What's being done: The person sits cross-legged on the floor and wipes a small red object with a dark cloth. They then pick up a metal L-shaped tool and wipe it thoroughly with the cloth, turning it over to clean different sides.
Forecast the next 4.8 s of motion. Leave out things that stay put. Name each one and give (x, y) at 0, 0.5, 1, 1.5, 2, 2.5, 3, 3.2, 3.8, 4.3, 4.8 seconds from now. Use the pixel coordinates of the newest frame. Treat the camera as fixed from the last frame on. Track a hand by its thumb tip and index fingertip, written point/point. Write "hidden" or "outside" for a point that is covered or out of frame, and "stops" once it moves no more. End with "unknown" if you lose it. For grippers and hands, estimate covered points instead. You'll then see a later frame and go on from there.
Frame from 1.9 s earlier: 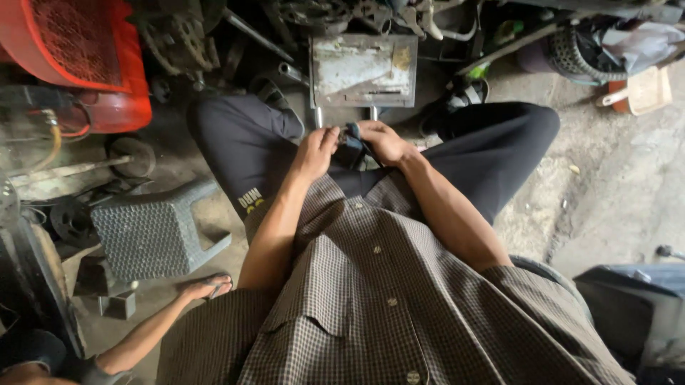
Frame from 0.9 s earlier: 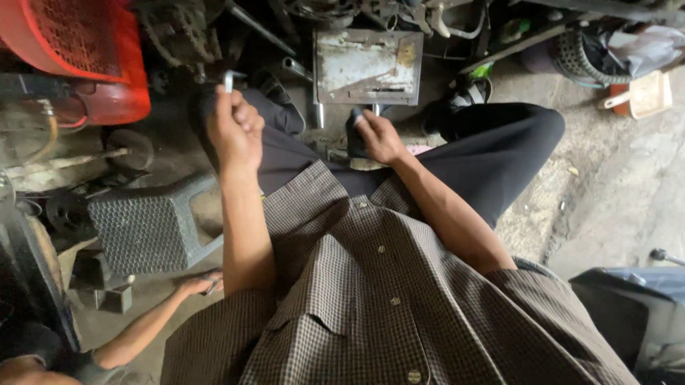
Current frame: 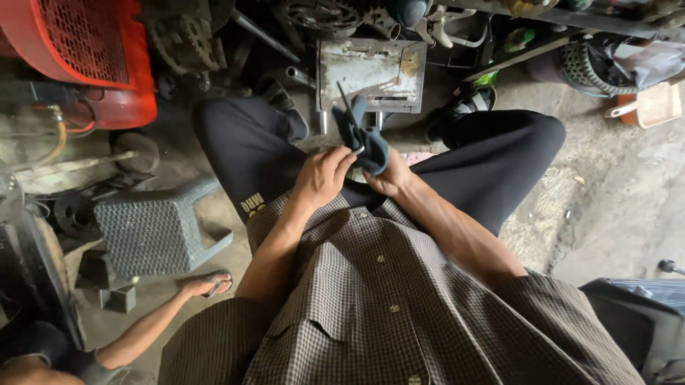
L-shaped metal wrench: (349, 115) (351, 120) (385, 122) (401, 172) (368, 149) (328, 141) (316, 142) (333, 139) (368, 125) (351, 112) (344, 101)
dark blue cloth: (364, 139) (360, 150) (379, 139) (426, 116) (434, 105) (403, 115) (409, 109) (362, 144) (360, 160) (351, 160) (355, 144)
left hand: (351, 154)/(355, 148) (355, 168)/(350, 169) (369, 184)/(359, 183) (364, 205)/(363, 202) (312, 151)/(321, 164) (262, 112)/(278, 131) (236, 90)/(260, 118) (292, 74)/(306, 106) (372, 86)/(383, 97) (349, 46)/(363, 56) (334, 62)/(345, 37)
right hand: (372, 137)/(361, 140) (366, 144)/(354, 147) (389, 119)/(370, 128) (440, 86)/(440, 109) (452, 80)/(450, 95) (419, 91)/(410, 102) (395, 130)/(386, 131) (375, 154)/(362, 148) (365, 155)/(355, 152) (353, 168)/(353, 162) (354, 160)/(353, 144)

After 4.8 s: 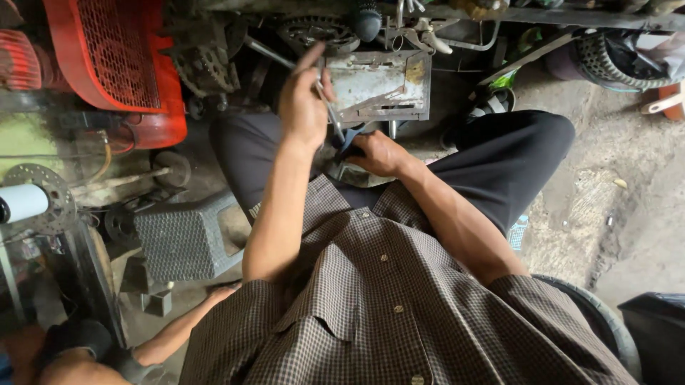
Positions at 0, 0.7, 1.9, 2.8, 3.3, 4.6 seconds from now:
L-shaped metal wrench: (329, 107) (315, 92) (305, 99) (298, 111) (282, 108) (335, 109)
dark blue cloth: (347, 147) (346, 135) (340, 147) (351, 150) (358, 133) (346, 157)
left hand: (315, 72)/(325, 49) (293, 68)/(282, 60) (307, 104)/(310, 82) (283, 91)/(282, 87) (264, 83)/(260, 73) (345, 118)/(339, 114)
right hand: (346, 162)/(344, 147) (342, 147)/(341, 139) (341, 152)/(339, 149) (353, 164)/(346, 155) (368, 136)/(360, 133) (349, 162)/(341, 158)

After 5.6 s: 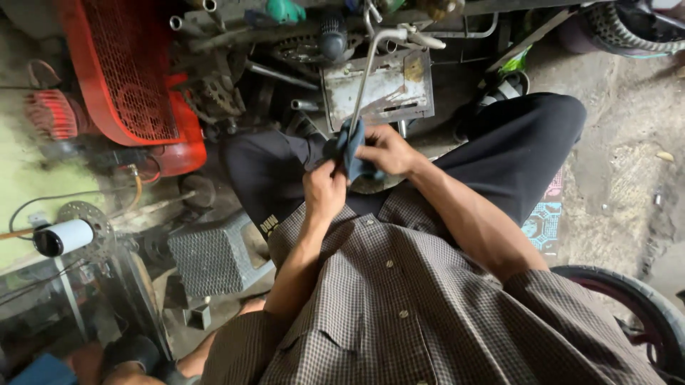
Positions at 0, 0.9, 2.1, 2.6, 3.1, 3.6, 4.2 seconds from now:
L-shaped metal wrench: (361, 94) (363, 141) (334, 152) (335, 139) (343, 141) (341, 138) (363, 132)
dark blue cloth: (352, 148) (376, 106) (371, 145) (371, 130) (374, 111) (384, 140) (389, 123)
left hand: (341, 165)/(343, 171) (351, 160)/(361, 169) (312, 159)/(308, 156) (313, 158)/(309, 153) (323, 161)/(320, 161) (318, 159)/(314, 156) (340, 166)/(342, 161)
right hand: (352, 151)/(344, 145) (383, 97)/(379, 103) (358, 124)/(374, 142) (376, 103)/(365, 122) (372, 104)/(382, 112) (387, 100)/(370, 117) (407, 82)/(380, 97)

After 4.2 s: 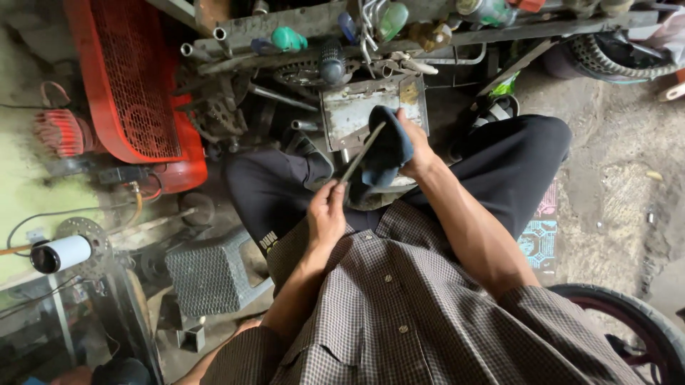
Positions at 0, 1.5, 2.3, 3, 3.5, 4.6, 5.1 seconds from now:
L-shaped metal wrench: (361, 155) (341, 161) (351, 173) (359, 178) (335, 159) (333, 165) (325, 160)
dark blue cloth: (385, 147) (376, 134) (357, 145) (366, 163) (347, 169) (342, 148) (343, 177)
left hand: (339, 187)/(342, 182) (328, 195)/(341, 198) (338, 197)/(349, 207) (349, 194)/(345, 216) (328, 164)/(333, 153) (332, 168)/(337, 183) (322, 166)/(325, 173)
right hand: (402, 108)/(377, 122) (381, 120)/(368, 135) (368, 127)/(354, 132) (378, 139)/(356, 146) (344, 167)/(339, 170) (341, 173)/(340, 154) (339, 162)/(338, 173)

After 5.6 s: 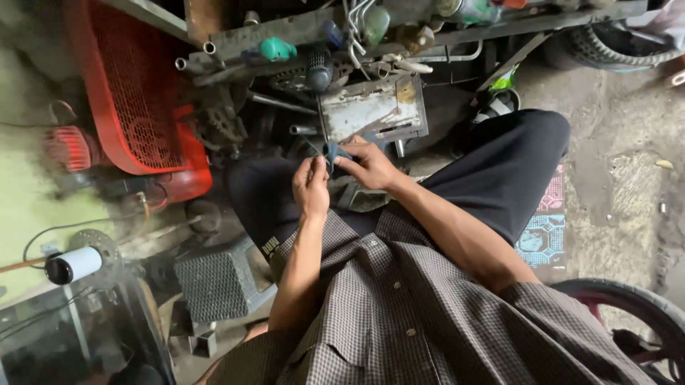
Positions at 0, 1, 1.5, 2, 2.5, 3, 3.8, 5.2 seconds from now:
L-shaped metal wrench: (324, 153) (342, 161) (330, 151) (330, 165) (293, 164) stops
dark blue cloth: (339, 155) (359, 133) (342, 157) (339, 154) (340, 162) (339, 173) (345, 169) (352, 179)
left hand: (321, 157)/(327, 167) (350, 162)/(342, 157) (325, 158)/(325, 136) (337, 171)/(340, 184) (244, 173)/(258, 183) (316, 163)/(322, 157) (299, 156)/(306, 153) (295, 160)/(303, 157)
right hand: (337, 162)/(334, 157) (346, 168)/(349, 158) (345, 166)/(351, 162) (339, 167)/(342, 158) (340, 169)/(350, 165) (339, 177)/(349, 173) (343, 169)/(336, 162) (344, 167)/(341, 172)

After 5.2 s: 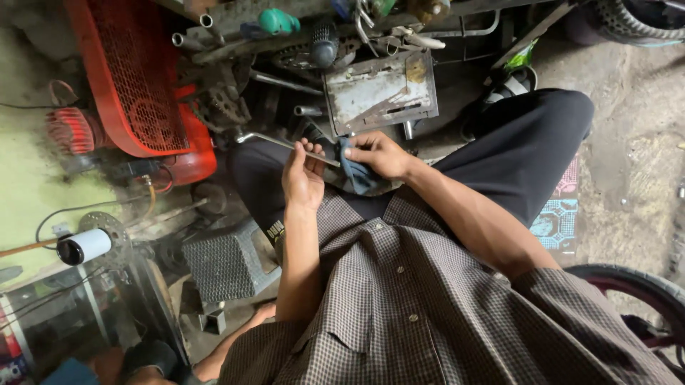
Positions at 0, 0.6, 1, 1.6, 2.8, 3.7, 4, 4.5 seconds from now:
L-shaped metal wrench: (291, 148) (285, 139) (285, 136) (285, 144) (291, 144) (311, 137) (317, 131) (306, 142)
dark blue cloth: (355, 168) (362, 182) (356, 177) (349, 170) (343, 180) (353, 189) (358, 185) (355, 191)
left hand: (297, 147)/(305, 144) (310, 148)/(315, 139) (317, 151)/(315, 145) (310, 150)/(306, 146) (297, 141)/(300, 140) (313, 143)/(314, 129) (327, 149)/(329, 142) (305, 130)/(303, 127)
right hand: (347, 155)/(344, 160) (346, 170)/(345, 183) (344, 170)/(348, 177) (343, 171)/(346, 170) (347, 187)/(353, 182) (343, 192)/(344, 190) (347, 182)/(347, 186) (345, 199)/(344, 191)

